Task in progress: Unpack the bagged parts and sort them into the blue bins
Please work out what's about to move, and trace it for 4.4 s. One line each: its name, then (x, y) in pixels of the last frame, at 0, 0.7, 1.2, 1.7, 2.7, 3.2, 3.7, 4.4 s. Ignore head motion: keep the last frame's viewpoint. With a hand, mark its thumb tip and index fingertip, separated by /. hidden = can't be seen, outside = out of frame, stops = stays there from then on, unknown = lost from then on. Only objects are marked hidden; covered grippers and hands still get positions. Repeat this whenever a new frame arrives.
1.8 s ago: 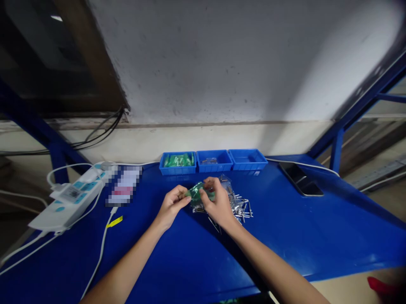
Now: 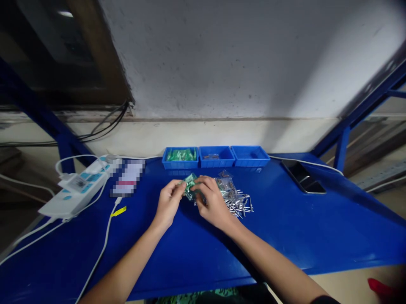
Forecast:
small bag of green parts: (190, 186) (192, 189) (161, 149) hidden hidden hidden hidden hidden
small bag of green parts: hidden hidden hidden hidden (207, 190) (207, 186) (204, 182) (204, 188)
left hand: (186, 184)/(187, 186) (183, 181)/(191, 185) (162, 147)/(159, 147) (175, 158)/(174, 157) (208, 194)/(206, 188) (203, 186)/(199, 184) (195, 179)/(196, 178) (200, 186)/(202, 182)
right hand: (200, 196)/(190, 191) (204, 195)/(188, 184) (206, 192)/(194, 184) (213, 179)/(209, 175) (212, 188)/(214, 181) (212, 182)/(210, 181) (209, 182)/(208, 176) (209, 181)/(206, 189)

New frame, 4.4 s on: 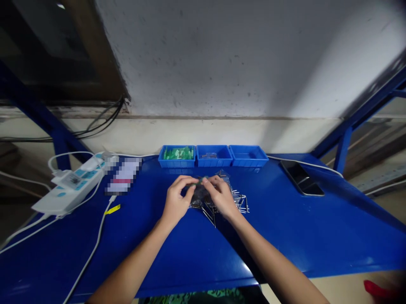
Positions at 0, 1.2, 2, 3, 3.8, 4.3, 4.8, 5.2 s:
left hand: (194, 186)/(197, 182) (190, 178)/(196, 185) (190, 177)/(197, 185) (171, 153)/(167, 152) unknown
right hand: (204, 181)/(201, 188) (206, 184)/(197, 180) (205, 184)/(198, 178) (211, 179)/(210, 169) (201, 195)/(199, 190) (211, 179)/(208, 182) (204, 179)/(202, 187) (207, 186)/(198, 184)

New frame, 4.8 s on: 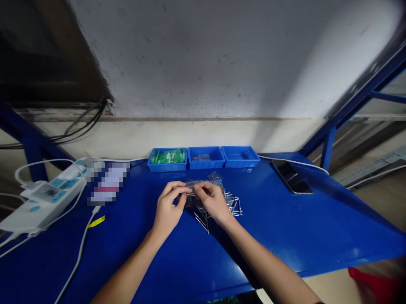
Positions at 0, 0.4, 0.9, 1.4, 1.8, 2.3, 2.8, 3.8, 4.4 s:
clear bag of small parts: (192, 187) (188, 191) (194, 189) (188, 192) (201, 167) hidden hidden hidden hidden
clear bag of small parts: hidden hidden hidden hidden hidden (183, 193) (189, 190) stops
left hand: (185, 192)/(191, 191) (181, 183)/(186, 192) (189, 194)/(192, 191) (184, 187)/(186, 186) (183, 188)/(185, 181) (182, 200)/(182, 190) (184, 196)/(188, 183) (191, 195)/(191, 196) (189, 192)/(189, 199)
right hand: (196, 184)/(194, 193) (199, 191)/(190, 190) (197, 184)/(195, 194) (196, 196)/(185, 192) (211, 175)/(212, 161) (219, 170)/(216, 164) (193, 192)/(192, 194) (195, 191)/(196, 195) (197, 193)/(195, 195)

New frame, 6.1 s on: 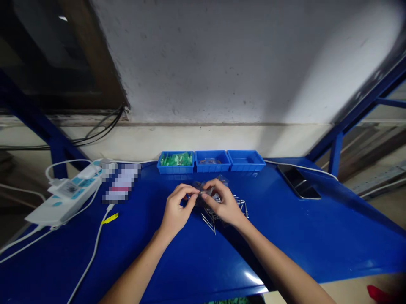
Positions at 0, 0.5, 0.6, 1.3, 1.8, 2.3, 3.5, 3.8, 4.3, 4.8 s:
clear bag of small parts: (200, 191) (218, 161) hidden hidden hidden hidden hidden hidden hidden hidden
clear bag of small parts: hidden hidden (193, 194) (196, 193) (201, 190) (199, 190) (200, 189) (198, 192) (202, 187) (197, 191)
left hand: (195, 194)/(198, 194) (191, 203)/(192, 195) (189, 200)/(191, 191) (191, 194)/(191, 200) (194, 191)/(200, 195) (194, 193)/(198, 193) (194, 191)/(198, 194) (193, 189)/(195, 192) (198, 194)/(201, 193) (191, 191)/(193, 190)
right hand: (203, 196)/(205, 191) (227, 166)/(221, 162) (225, 174)/(220, 173) (205, 190)/(202, 190) (207, 187)/(205, 189) (203, 187)/(201, 196) (205, 188)/(202, 188) (207, 198)/(198, 194) (207, 187)/(204, 188) (200, 195)/(197, 197)

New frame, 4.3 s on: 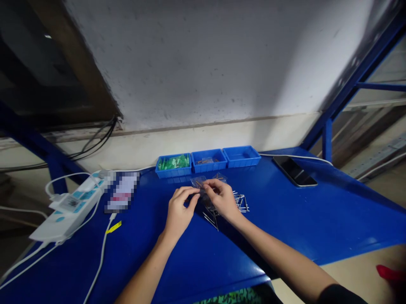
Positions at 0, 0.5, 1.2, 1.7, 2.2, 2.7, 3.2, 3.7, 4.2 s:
clear bag of small parts: (200, 186) (196, 190) (218, 147) hidden hidden hidden hidden hidden hidden
clear bag of small parts: hidden hidden (195, 191) (198, 183) (202, 183) (203, 184) (192, 183) (200, 183) (199, 180)
left hand: (197, 193)/(200, 192) (190, 191)/(192, 190) (194, 195)/(191, 190) (195, 182)/(196, 186) (193, 182)/(199, 187) (193, 187)/(200, 185) (188, 182)/(188, 182) (193, 186)/(200, 190) (190, 172)/(190, 172)
right hand: (205, 186)/(202, 187) (199, 194)/(197, 197) (224, 152)/(226, 146) (207, 176)/(207, 184) (208, 186)/(201, 185) (205, 181)/(207, 188) (202, 191)/(203, 192) (204, 182)/(206, 181) (210, 186)/(204, 186)

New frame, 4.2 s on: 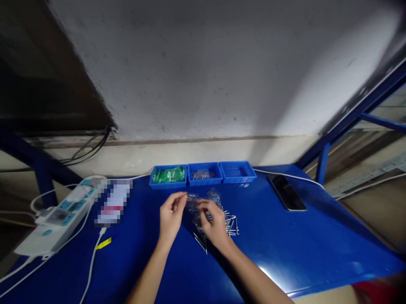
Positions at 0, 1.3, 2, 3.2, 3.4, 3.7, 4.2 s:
pile of metal pins: (222, 226) (206, 225) (196, 234) (199, 246) stops
left hand: (185, 196)/(185, 194) (206, 238)/(206, 198) (196, 217)/(201, 207) (196, 226)/(198, 220) (194, 224)/(198, 221) (191, 220)/(197, 219) (189, 217)/(190, 223)
right hand: (204, 210)/(198, 210) (207, 245)/(203, 201) (190, 242)/(191, 217) (202, 220)/(202, 217) (202, 220)/(203, 215) (201, 220)/(202, 213) (199, 221)/(198, 218)

